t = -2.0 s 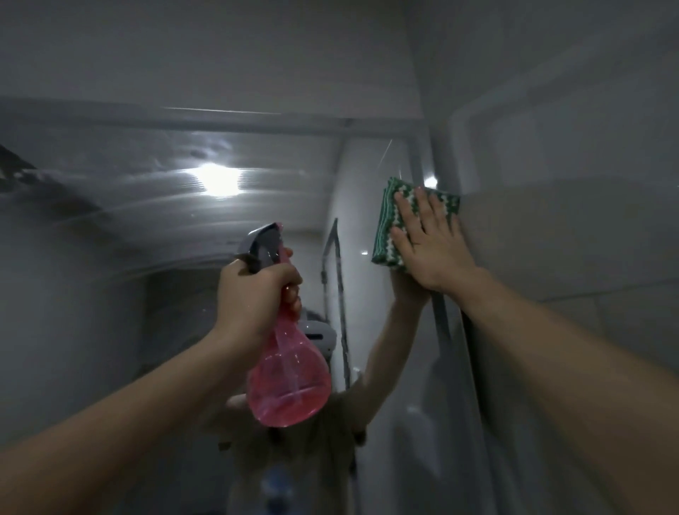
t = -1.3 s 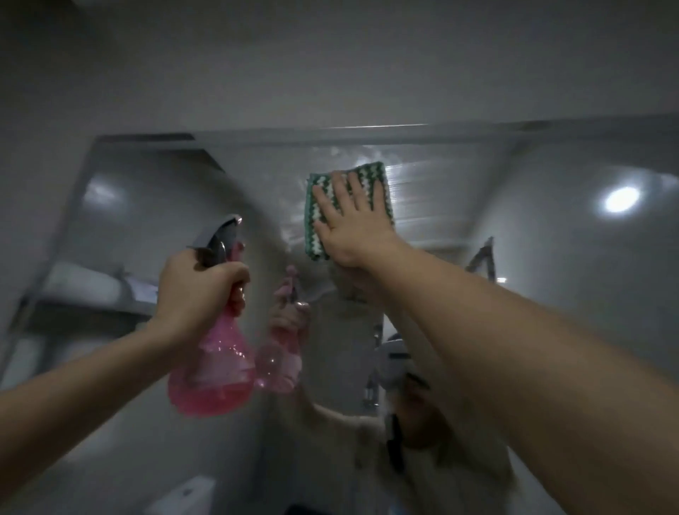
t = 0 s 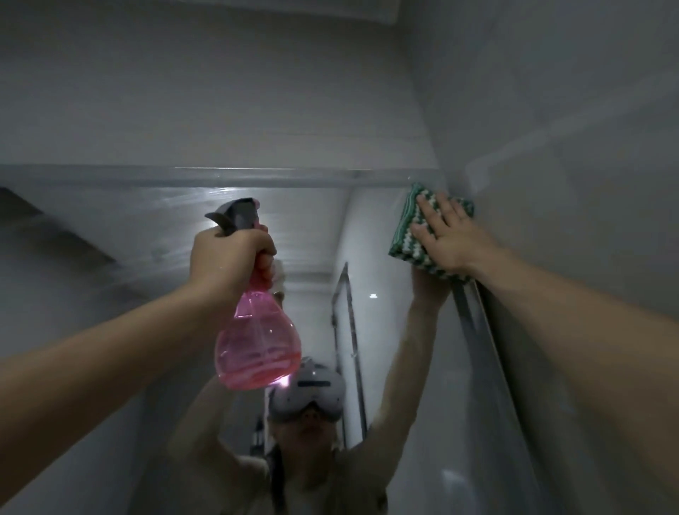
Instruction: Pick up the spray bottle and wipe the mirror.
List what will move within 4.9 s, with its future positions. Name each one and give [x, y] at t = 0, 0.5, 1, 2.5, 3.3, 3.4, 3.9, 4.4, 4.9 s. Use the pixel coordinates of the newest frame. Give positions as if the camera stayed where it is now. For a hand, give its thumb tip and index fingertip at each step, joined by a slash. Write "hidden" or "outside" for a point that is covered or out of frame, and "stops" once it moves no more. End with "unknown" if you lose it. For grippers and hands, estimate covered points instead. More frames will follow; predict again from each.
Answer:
pink spray bottle: [256, 310] [96, 343] outside [314, 321] outside outside outside outside outside
green and white zigzag cloth: [431, 231] [284, 216] outside [422, 203] [270, 286] [197, 311] [244, 348] [452, 316] [206, 366]
left hand: [273, 254]/[268, 238] [120, 272]/[118, 259] outside [323, 262]/[324, 244] [123, 401]/[104, 417] [53, 422]/[20, 444] [4, 460]/[8, 446] [278, 460]/[286, 458] outside
right hand: [408, 220]/[417, 198] [252, 211]/[259, 179] outside [405, 197]/[414, 168] [237, 288]/[240, 246] [154, 326]/[157, 277] [221, 374]/[203, 328] [427, 321]/[429, 278] [161, 386]/[157, 332]

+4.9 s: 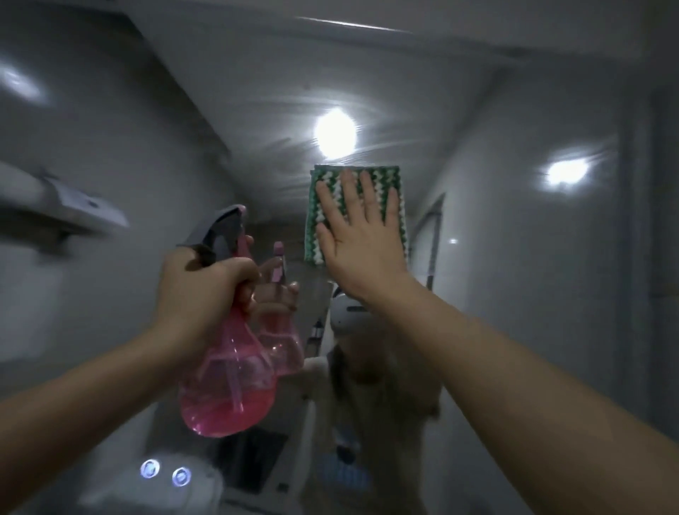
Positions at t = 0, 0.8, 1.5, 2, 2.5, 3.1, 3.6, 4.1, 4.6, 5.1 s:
pink spray bottle: [228, 342] [448, 412] outside outside outside outside outside outside outside outside
green and white zigzag cloth: [355, 214] [544, 262] [527, 386] [272, 329] [425, 350] [572, 477] [429, 506] [257, 486] outside outside
left hand: [254, 272]/[247, 280] [457, 336]/[477, 362] outside [172, 491]/[154, 499] [380, 514]/outside outside outside outside outside outside
right hand: [321, 219]/[323, 174] [516, 271]/[513, 226] [487, 388]/[515, 345] [238, 343]/[247, 296] [405, 365]/[399, 318] [525, 480]/[551, 429] [384, 514]/[403, 453] [224, 505]/[222, 448] outside outside

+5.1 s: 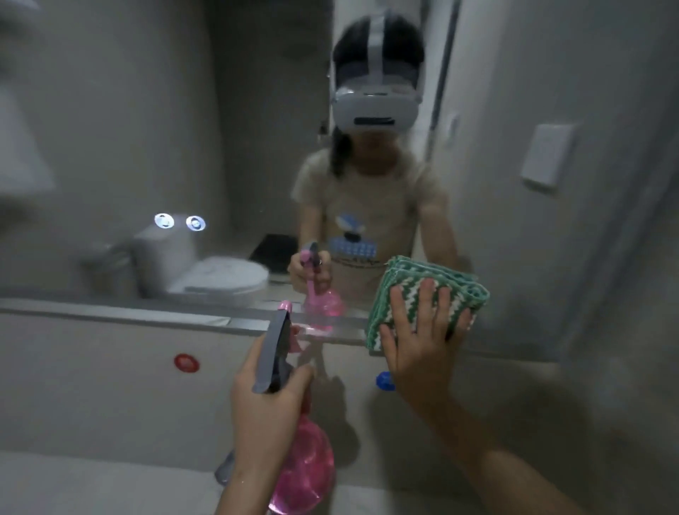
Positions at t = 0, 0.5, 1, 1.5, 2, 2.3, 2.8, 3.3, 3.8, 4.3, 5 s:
pink spray bottle: [296, 423] outside outside outside outside outside outside outside outside outside outside
green and white zigzag cloth: [426, 307] [185, 297] [120, 284] outside outside outside outside outside [60, 92] [83, 147] [179, 277]
left hand: [310, 366]/[301, 359] [14, 426]/[4, 387] outside outside outside outside outside outside outside outside outside
right hand: [384, 317]/[401, 283] [179, 321]/[136, 286] [103, 312]/[90, 285] outside outside outside outside outside [72, 129]/[20, 85] [78, 181]/[42, 142] [174, 306]/[153, 276]

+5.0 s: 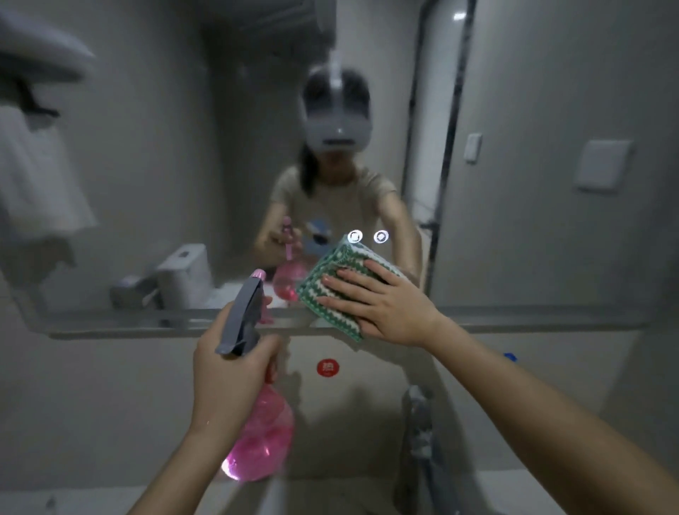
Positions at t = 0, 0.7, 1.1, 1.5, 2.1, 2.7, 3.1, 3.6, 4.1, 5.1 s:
pink spray bottle: [261, 395] [366, 383] [282, 357] [258, 364] [391, 349] [59, 193] outside [240, 41] [225, 57] outside
green and white zigzag cloth: [350, 287] [469, 226] [357, 158] [271, 141] [499, 182] [234, 16] outside outside outside outside
left hand: [280, 338]/[270, 339] [368, 332]/[367, 312] [290, 302]/[288, 284] [265, 312]/[265, 286] [391, 290]/[398, 283] [95, 116]/[77, 104] outside outside outside outside
right hand: [350, 312]/[326, 287] [463, 243]/[445, 214] [354, 177]/[324, 147] [279, 165]/[238, 140] [489, 198]/[470, 165] [213, 43]/outside [85, 51]/outside outside outside outside

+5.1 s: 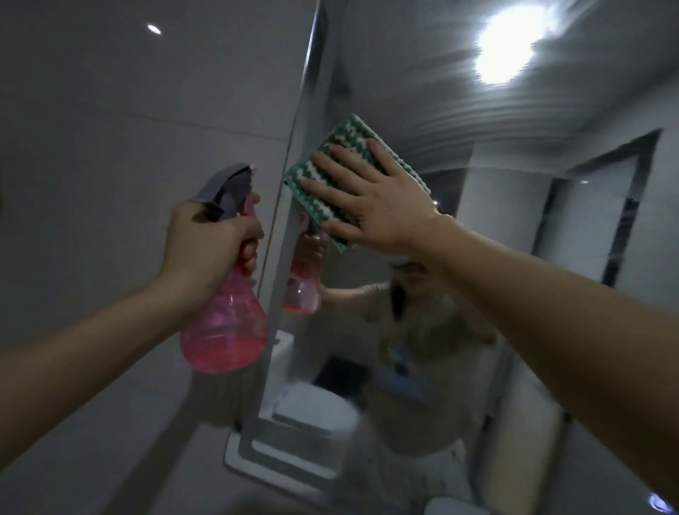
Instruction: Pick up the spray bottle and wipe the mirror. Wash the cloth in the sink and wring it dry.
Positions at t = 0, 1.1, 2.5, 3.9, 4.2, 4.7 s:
pink spray bottle: [227, 289] [246, 131] outside outside outside hidden
green and white zigzag cloth: [355, 183] [352, 93] outside [434, 425] outside outside
left hand: [258, 228]/[263, 207] [282, 75]/[287, 64] outside outside/[330, 514] outside outside
right hand: [325, 221]/[314, 180] [307, 121]/[292, 71] outside [433, 472]/[394, 417] outside outside

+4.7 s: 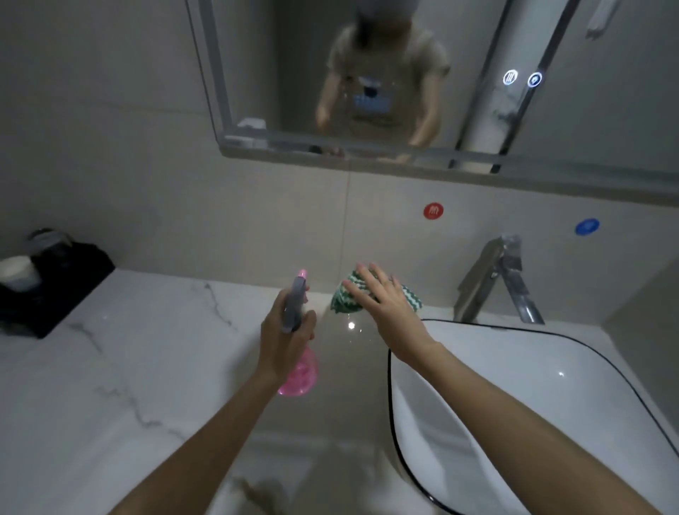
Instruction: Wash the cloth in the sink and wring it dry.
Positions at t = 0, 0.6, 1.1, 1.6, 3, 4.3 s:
pink spray bottle: [296, 348] [312, 396] stops
green and white zigzag cloth: [373, 294] [394, 361] [390, 375] [406, 376] [528, 420] [525, 437]
left hand: [314, 313]/[308, 282] [337, 371]/[321, 347] [337, 386]/[323, 359] [346, 412]/[326, 341] [517, 415]/[513, 394] [524, 449]/[522, 430]
right hand: [396, 313]/[350, 278] [407, 376]/[381, 347] [421, 402]/[392, 359] [436, 407]/[414, 366] [532, 446]/[540, 390] [530, 450]/[531, 427]

